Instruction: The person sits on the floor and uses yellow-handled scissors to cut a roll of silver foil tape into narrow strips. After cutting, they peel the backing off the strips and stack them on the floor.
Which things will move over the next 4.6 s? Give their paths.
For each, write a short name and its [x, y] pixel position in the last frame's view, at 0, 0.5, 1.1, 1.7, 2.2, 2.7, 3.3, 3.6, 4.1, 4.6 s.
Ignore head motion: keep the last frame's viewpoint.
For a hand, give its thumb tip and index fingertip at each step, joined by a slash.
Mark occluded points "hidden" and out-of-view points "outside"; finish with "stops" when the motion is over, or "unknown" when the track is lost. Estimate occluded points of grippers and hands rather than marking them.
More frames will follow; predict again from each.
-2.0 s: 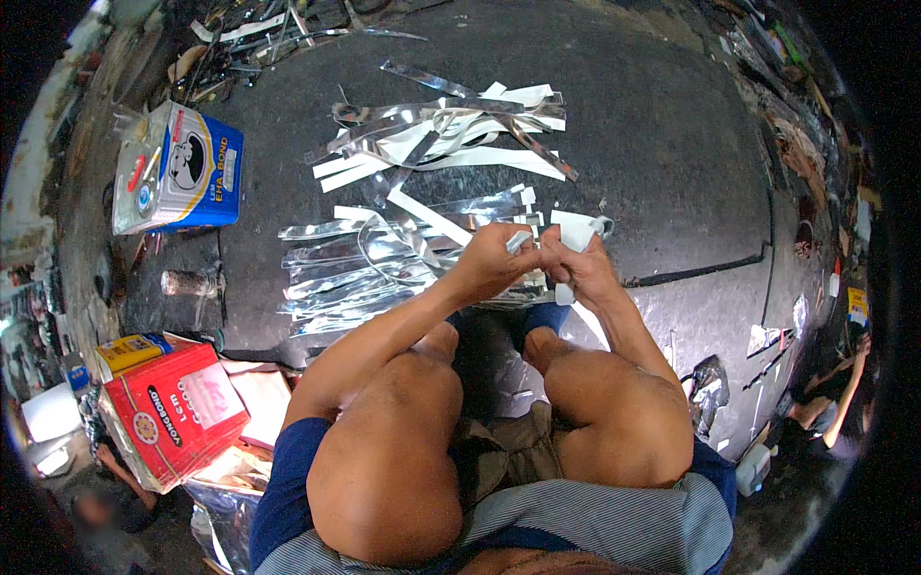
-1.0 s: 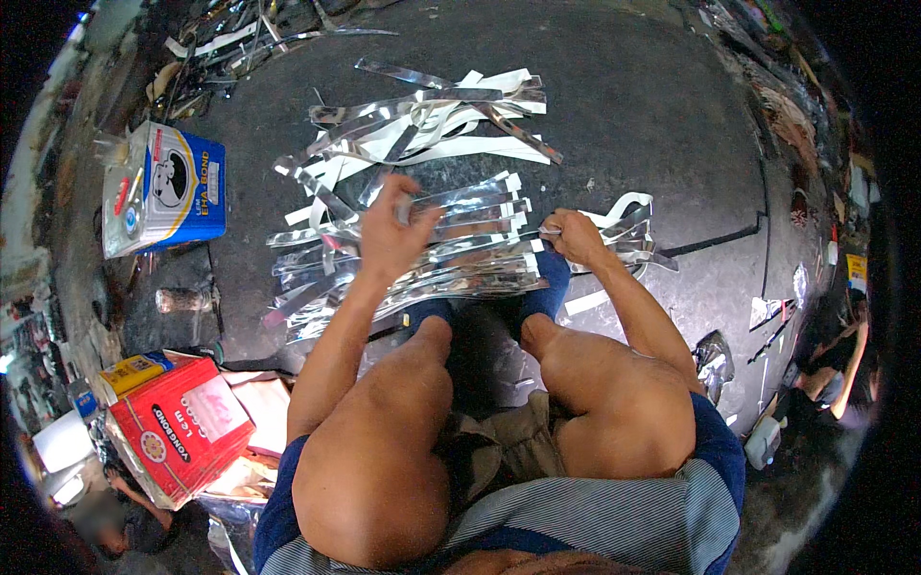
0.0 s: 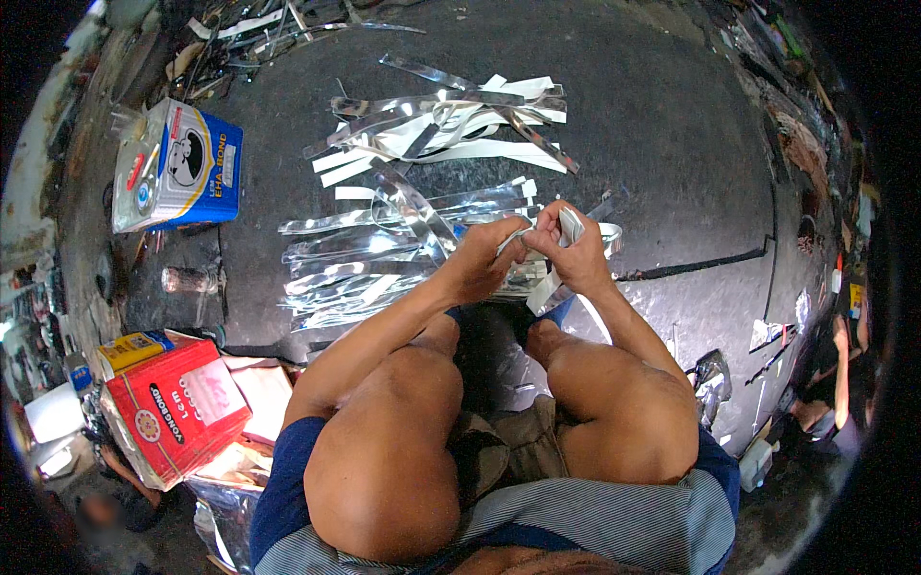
bunch of silver and white strips: [424, 218] [404, 226] [337, 217] [390, 222] [451, 233] [294, 222] [382, 236] [390, 227] [354, 223] [334, 220]
bunch of silver and white strips: [576, 244] [593, 257] [611, 254] [608, 238] [580, 243] [629, 234] [615, 238] [584, 222] [611, 255] [618, 222]
left hand: [523, 242]/[525, 244] [351, 195]/[367, 186] [304, 173]/[279, 176] [502, 245]/[485, 242] [421, 179]/[431, 188] [242, 201]/[247, 188] [516, 260]/[490, 252] [520, 239]/[495, 243] [277, 208]/[289, 200] [306, 180]/[311, 176]
right hand: [527, 237]/[540, 234] [634, 200]/[625, 199] [579, 214]/[585, 202] [533, 225]/[538, 219] [608, 191]/[596, 188] [660, 199]/[665, 198] [538, 234]/[539, 230] [521, 225]/[520, 232] [628, 198]/[624, 203] [636, 175]/[638, 180]

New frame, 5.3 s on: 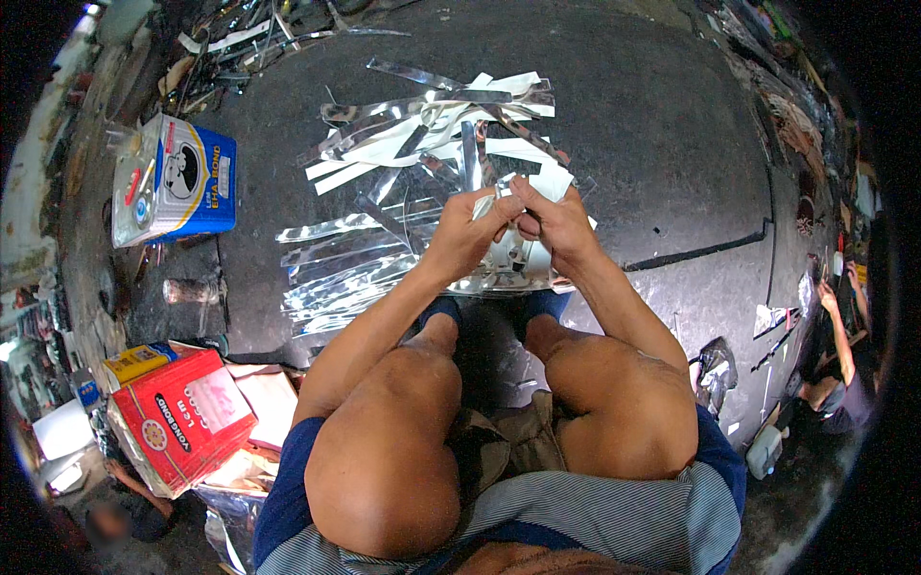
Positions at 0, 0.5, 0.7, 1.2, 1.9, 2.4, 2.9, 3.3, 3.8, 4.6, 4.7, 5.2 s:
bunch of silver and white strips: [424, 201] [441, 194] [440, 194] [439, 194] [444, 189] [318, 268] [263, 259] [322, 134] [234, 71] hidden hidden hidden
bunch of silver and white strips: [540, 216] [543, 216] [542, 215] [538, 215] [541, 210] [618, 229] [679, 206] [525, 91] hidden hidden hidden hidden
left hand: [510, 195]/[506, 228] [508, 216]/[504, 242] [500, 215]/[499, 242] [494, 221]/[495, 245] [503, 223]/[492, 245] [268, 235]/[266, 258] [211, 232]/[217, 230] [284, 66]/[283, 68] [266, 17]/outside [433, 239]/[427, 222] [439, 237]/[431, 222] [510, 216]/[492, 224]
right hand: [518, 179]/[516, 186] [518, 198]/[515, 194] [512, 197]/[512, 193] [511, 196]/[510, 198] [517, 199]/[517, 200] [686, 173]/[679, 173] [750, 145]/[738, 138] [479, 54]/[474, 12] unknown

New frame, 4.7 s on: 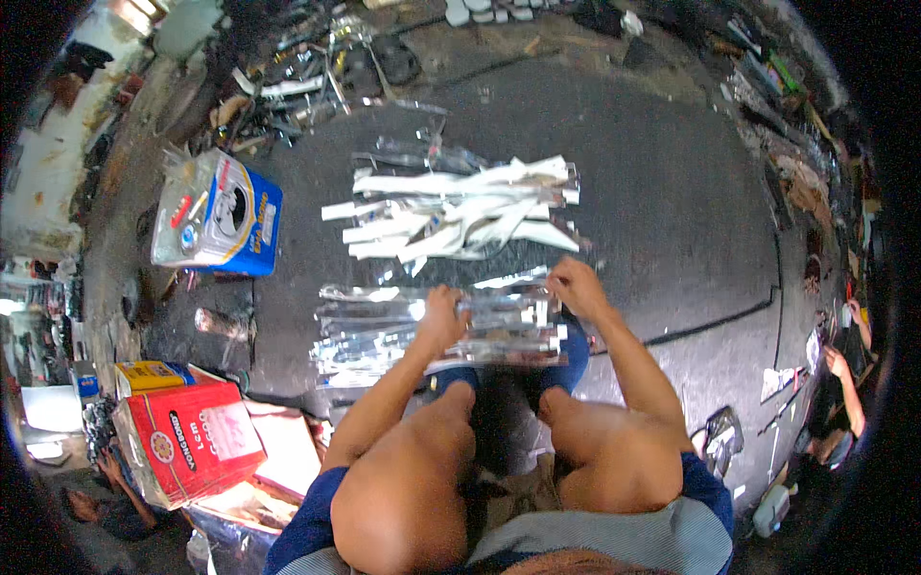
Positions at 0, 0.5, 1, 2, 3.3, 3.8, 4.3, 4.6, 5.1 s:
bunch of silver and white strips: hidden hidden hidden [453, 300] [445, 295] [359, 332] [415, 317] [393, 346] [409, 346]
bunch of silver and white strips: hidden hidden hidden [597, 328] [576, 357] [638, 319] [636, 312] [620, 309] [604, 298]
left hand: [466, 311]/[460, 296] [533, 296]/[516, 303] [517, 303]/[508, 312] [511, 325]/[500, 312] [542, 305]/[539, 312] [280, 283]/[284, 274] [461, 273]/[457, 280] [508, 321]/[488, 304] [526, 307]/[512, 306]
right hand: [551, 285]/[555, 280] [544, 290]/[535, 290] [525, 293]/[518, 300] [540, 300]/[543, 288] [532, 290]/[532, 302] [700, 284]/[697, 278] [526, 302]/[532, 278] [542, 303]/[542, 289] [542, 295]/[541, 296]

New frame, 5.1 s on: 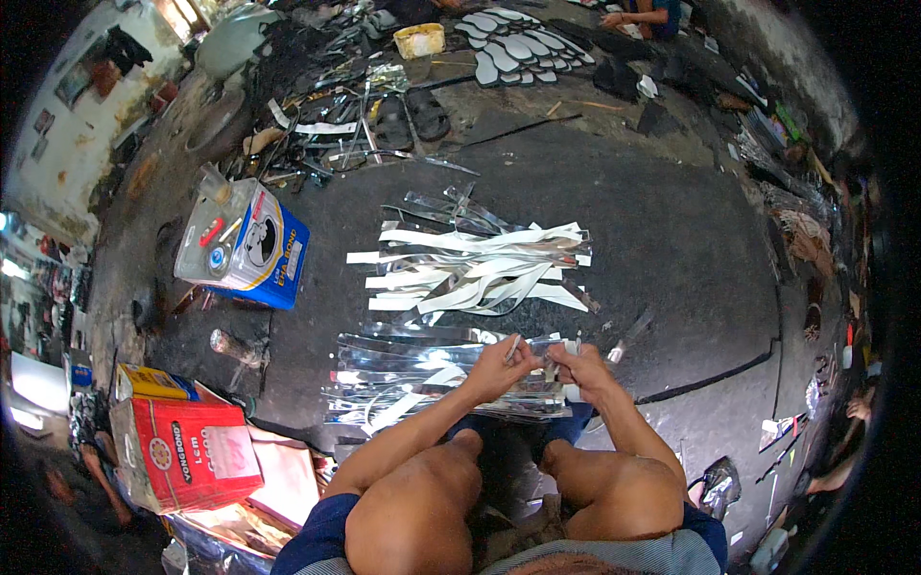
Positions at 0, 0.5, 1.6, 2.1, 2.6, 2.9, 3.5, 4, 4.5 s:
bunch of silver and white strips: [424, 391] [433, 392] [400, 374] [404, 374] [418, 369] [432, 365] [350, 339] [442, 344] [452, 346]
bunch of silver and white strips: [612, 356] [591, 382] [634, 355] [631, 353] [625, 356] [607, 377] [649, 386] [635, 370] [618, 364]
left hand: [539, 363]/[525, 361] [546, 359]/[535, 372] [487, 351]/[472, 348] [522, 365]/[514, 368] [538, 369]/[521, 375] [533, 359]/[526, 367] [290, 300]/[305, 304] [511, 359]/[503, 361] [553, 355]/[539, 366]
right hand: [554, 353]/[553, 353] [547, 353]/[545, 365] [565, 352]/[564, 340] [570, 339]/[571, 335] [551, 352]/[557, 356] [542, 347]/[541, 357] [660, 324]/[663, 321] [569, 356]/[572, 353] [555, 338]/[556, 350]

